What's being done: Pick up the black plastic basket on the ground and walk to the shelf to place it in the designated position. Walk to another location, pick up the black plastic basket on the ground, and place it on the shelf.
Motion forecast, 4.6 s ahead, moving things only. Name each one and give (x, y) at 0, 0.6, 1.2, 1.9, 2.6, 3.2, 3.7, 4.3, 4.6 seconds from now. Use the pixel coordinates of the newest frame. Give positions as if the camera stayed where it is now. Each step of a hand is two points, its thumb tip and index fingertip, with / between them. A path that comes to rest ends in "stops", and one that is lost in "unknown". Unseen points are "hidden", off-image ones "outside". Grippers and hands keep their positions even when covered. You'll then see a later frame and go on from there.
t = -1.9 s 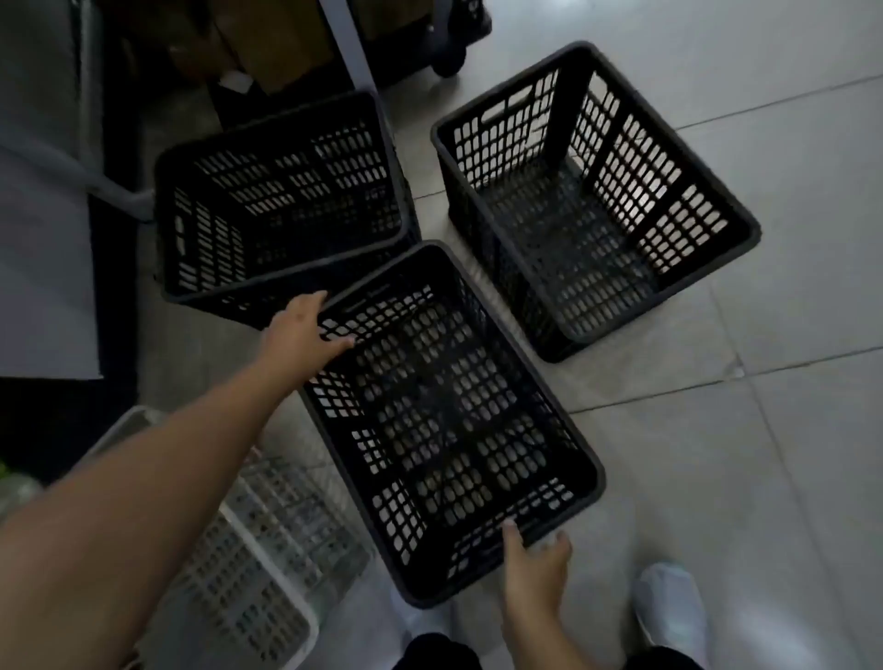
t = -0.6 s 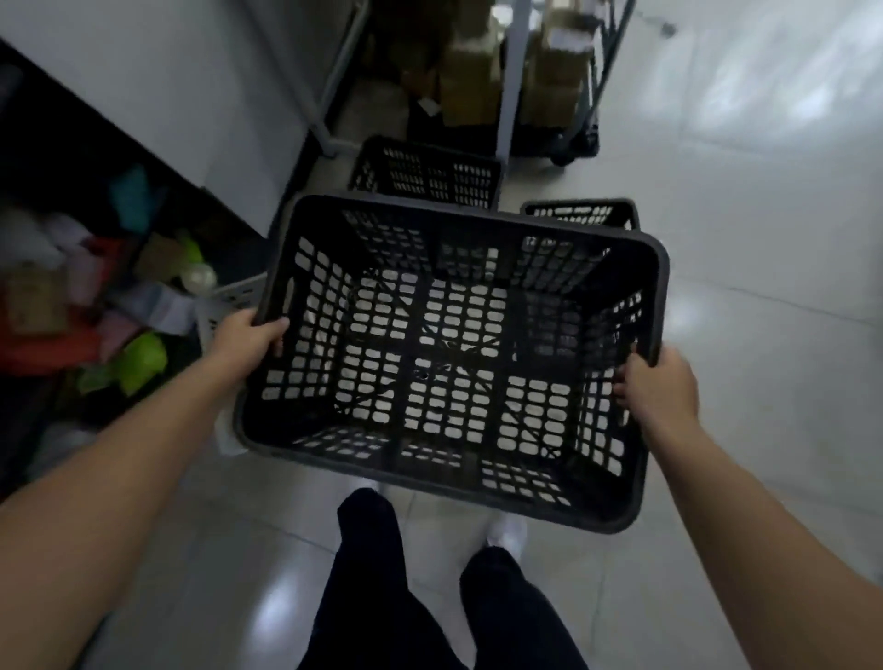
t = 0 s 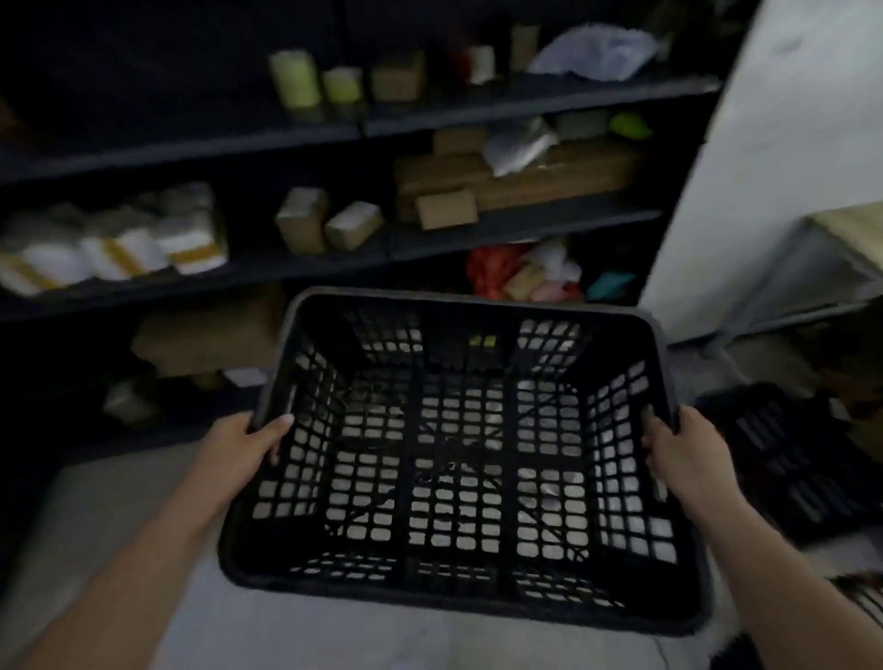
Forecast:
black plastic basket: (462, 459) outside outside outside outside outside outside hidden hidden
left hand: (291, 414)/(274, 458) outside outside outside outside outside outside (132, 270)/(139, 217) (365, 289)/(388, 238)
right hand: (651, 419)/(651, 434) (160, 354)/(165, 359) outside outside (19, 532)/(19, 531) outside outside (249, 301)/(306, 244) (498, 380)/(579, 355)

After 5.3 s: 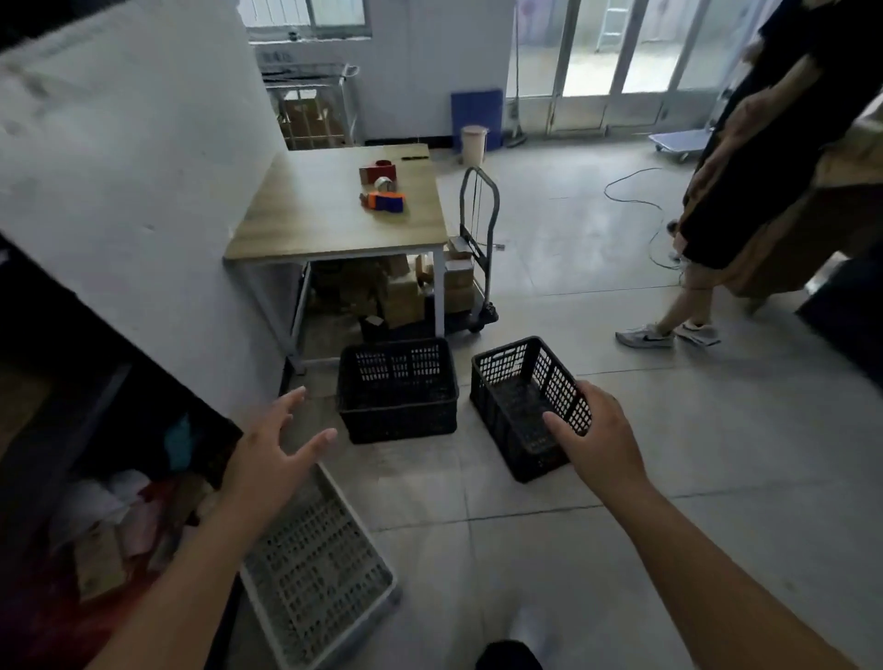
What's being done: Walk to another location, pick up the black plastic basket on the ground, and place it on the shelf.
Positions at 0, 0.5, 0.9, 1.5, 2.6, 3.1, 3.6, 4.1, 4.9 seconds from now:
black plastic basket: (530, 406) (530, 406) (530, 406) (530, 406) (637, 349) (733, 455) outside outside hidden
left hand: (330, 430)/(304, 387) (487, 302)/(471, 281) (517, 288)/(510, 278) (514, 347)/(504, 335) (601, 281)/(604, 281) (742, 335)/(749, 339) outside outside unknown
right hand: (548, 413)/(575, 384) (611, 349)/(633, 347) (602, 354)/(621, 364) (576, 416)/(591, 428) (724, 405)/(719, 408) (818, 632)/(817, 628) outside unknown

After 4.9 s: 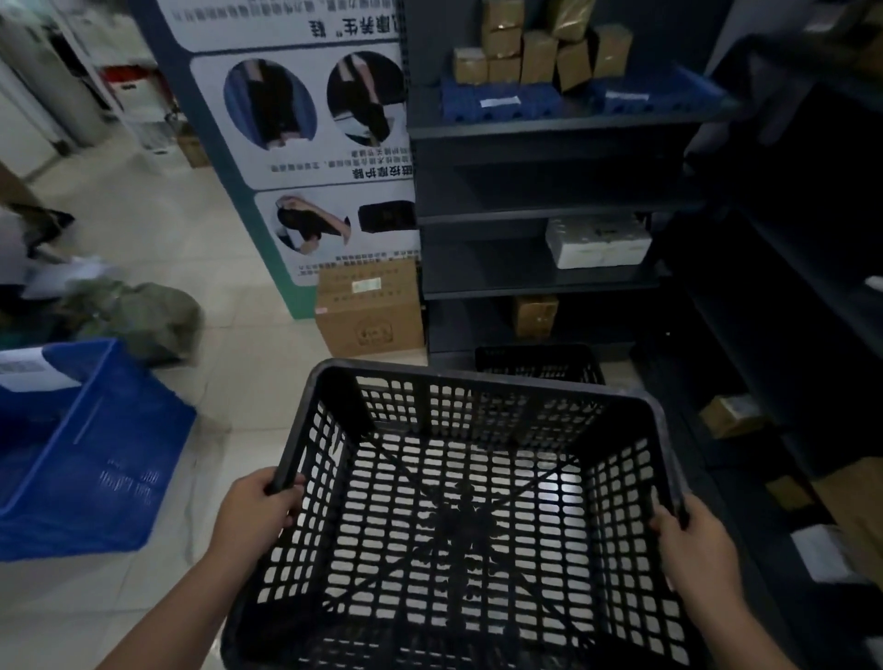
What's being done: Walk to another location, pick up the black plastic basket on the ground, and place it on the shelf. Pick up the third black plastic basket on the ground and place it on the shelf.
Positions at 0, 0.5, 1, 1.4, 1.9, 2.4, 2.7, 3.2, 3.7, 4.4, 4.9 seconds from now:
black plastic basket: (464, 522) (513, 367) (530, 346) (544, 354) (549, 350) (548, 350) (553, 342) (548, 346) stops
left hand: (296, 491)/(305, 480) (405, 343)/(409, 336) (450, 332)/(452, 331) (477, 340)/(480, 339) (485, 333)/(483, 339) (485, 333)/(484, 341) (492, 330)/(470, 318) (621, 268)/(620, 251) outside unknown
right hand: (660, 506)/(656, 503) (651, 357)/(652, 362) (617, 328)/(620, 332) (619, 336)/(621, 337) (623, 330)/(623, 332) (622, 327)/(621, 328) (627, 319)/(638, 316) (773, 306)/(781, 303) outside unknown

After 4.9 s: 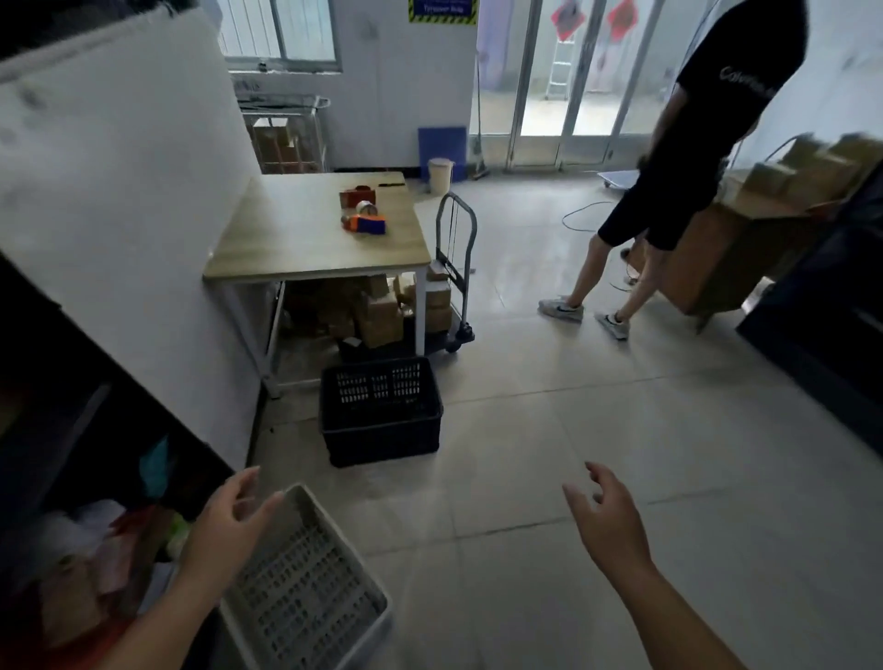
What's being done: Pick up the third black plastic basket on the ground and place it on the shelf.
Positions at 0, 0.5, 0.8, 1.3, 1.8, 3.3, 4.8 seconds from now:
black plastic basket: (381, 410) (381, 410) (381, 410) (378, 414) (381, 412) outside hidden
left hand: (276, 494)/(259, 474) (335, 352)/(317, 348) (337, 355)/(322, 357) (335, 394)/(319, 401) (322, 403)/(321, 402) outside unknown
right hand: (566, 487)/(584, 467) (478, 335)/(488, 328) (451, 333)/(461, 328) (435, 380)/(445, 377) (436, 365)/(436, 365) outside unknown

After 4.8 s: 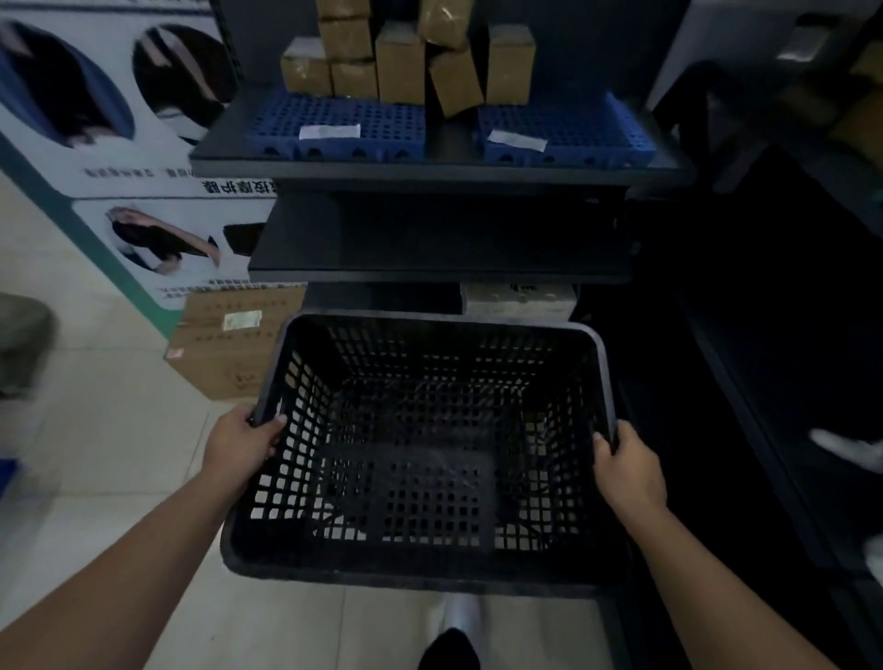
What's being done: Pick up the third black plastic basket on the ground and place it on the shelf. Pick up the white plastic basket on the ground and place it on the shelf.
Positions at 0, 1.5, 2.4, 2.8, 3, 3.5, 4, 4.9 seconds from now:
black plastic basket: (430, 453) (435, 393) (422, 386) stops
left hand: (284, 415)/(279, 420) (325, 378)/(312, 377) (530, 392)/(546, 367) outside unknown
right hand: (599, 431)/(607, 430) (544, 374)/(560, 375) (710, 630)/(771, 633) unknown

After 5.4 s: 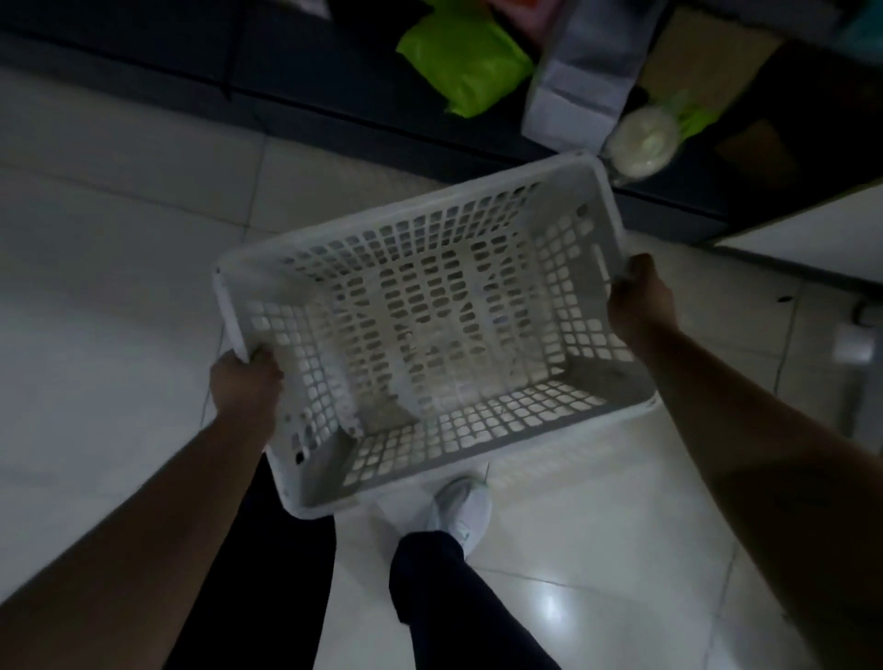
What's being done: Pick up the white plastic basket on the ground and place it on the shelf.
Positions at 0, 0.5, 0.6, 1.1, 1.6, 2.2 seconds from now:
white plastic basket: (430, 336) outside outside hidden hidden hidden
left hand: (266, 347)/(271, 362) outside unknown
right hand: (621, 281)/(623, 276) outside unknown

